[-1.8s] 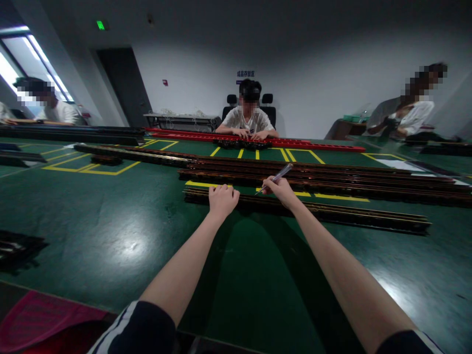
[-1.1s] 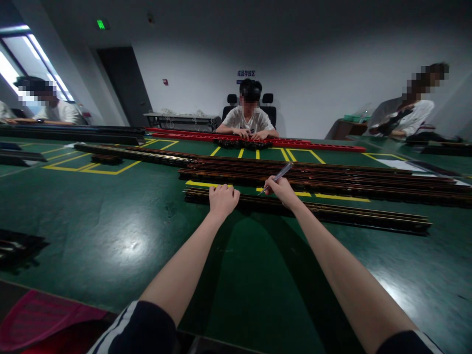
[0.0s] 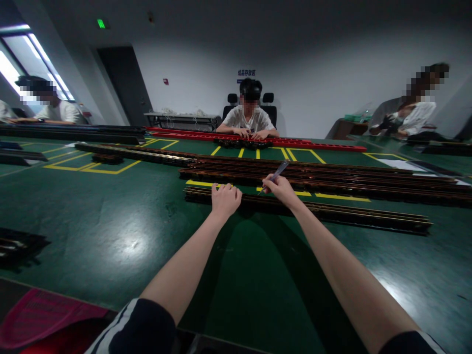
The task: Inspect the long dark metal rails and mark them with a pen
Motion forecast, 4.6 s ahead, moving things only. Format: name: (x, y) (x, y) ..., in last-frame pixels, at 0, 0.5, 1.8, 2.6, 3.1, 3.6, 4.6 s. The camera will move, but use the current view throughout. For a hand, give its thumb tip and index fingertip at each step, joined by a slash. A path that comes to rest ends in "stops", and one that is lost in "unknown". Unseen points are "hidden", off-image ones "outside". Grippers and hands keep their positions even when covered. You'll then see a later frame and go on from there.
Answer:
bundle of long dark metal rails: (299, 208) (298, 207) (286, 206) stops
left hand: (238, 189)/(237, 196) (243, 190)/(240, 196) (233, 187)/(231, 194) (249, 192)/(246, 198) stops

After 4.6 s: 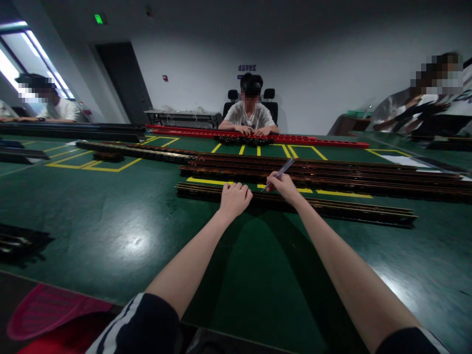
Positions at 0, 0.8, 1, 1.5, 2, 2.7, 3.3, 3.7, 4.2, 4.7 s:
bundle of long dark metal rails: (288, 203) (279, 202) (278, 202) (272, 202) (272, 202) (272, 202) (271, 201) (265, 200) (260, 200) (259, 200)
left hand: (250, 189)/(247, 194) (242, 187)/(241, 192) (241, 186)/(240, 192) (237, 185)/(235, 191) (237, 185)/(235, 192) (252, 189)/(250, 193) (253, 188)/(249, 193) (246, 187)/(243, 192) (241, 186)/(239, 192) (241, 186)/(239, 193)

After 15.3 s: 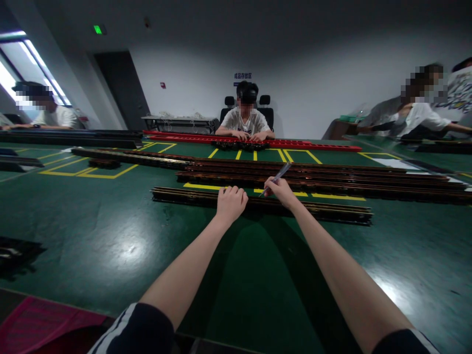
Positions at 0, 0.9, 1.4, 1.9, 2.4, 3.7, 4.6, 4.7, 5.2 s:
bundle of long dark metal rails: (255, 205) (249, 204) (245, 202) (244, 202) (243, 203) (240, 202) (234, 201) stops

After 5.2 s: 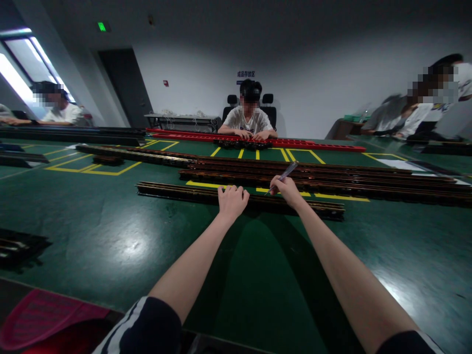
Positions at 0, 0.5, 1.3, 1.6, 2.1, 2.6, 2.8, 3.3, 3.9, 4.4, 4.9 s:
bundle of long dark metal rails: (237, 200) (233, 199) (232, 199) (231, 199) (231, 199) (231, 199) (231, 199) (226, 198) stops

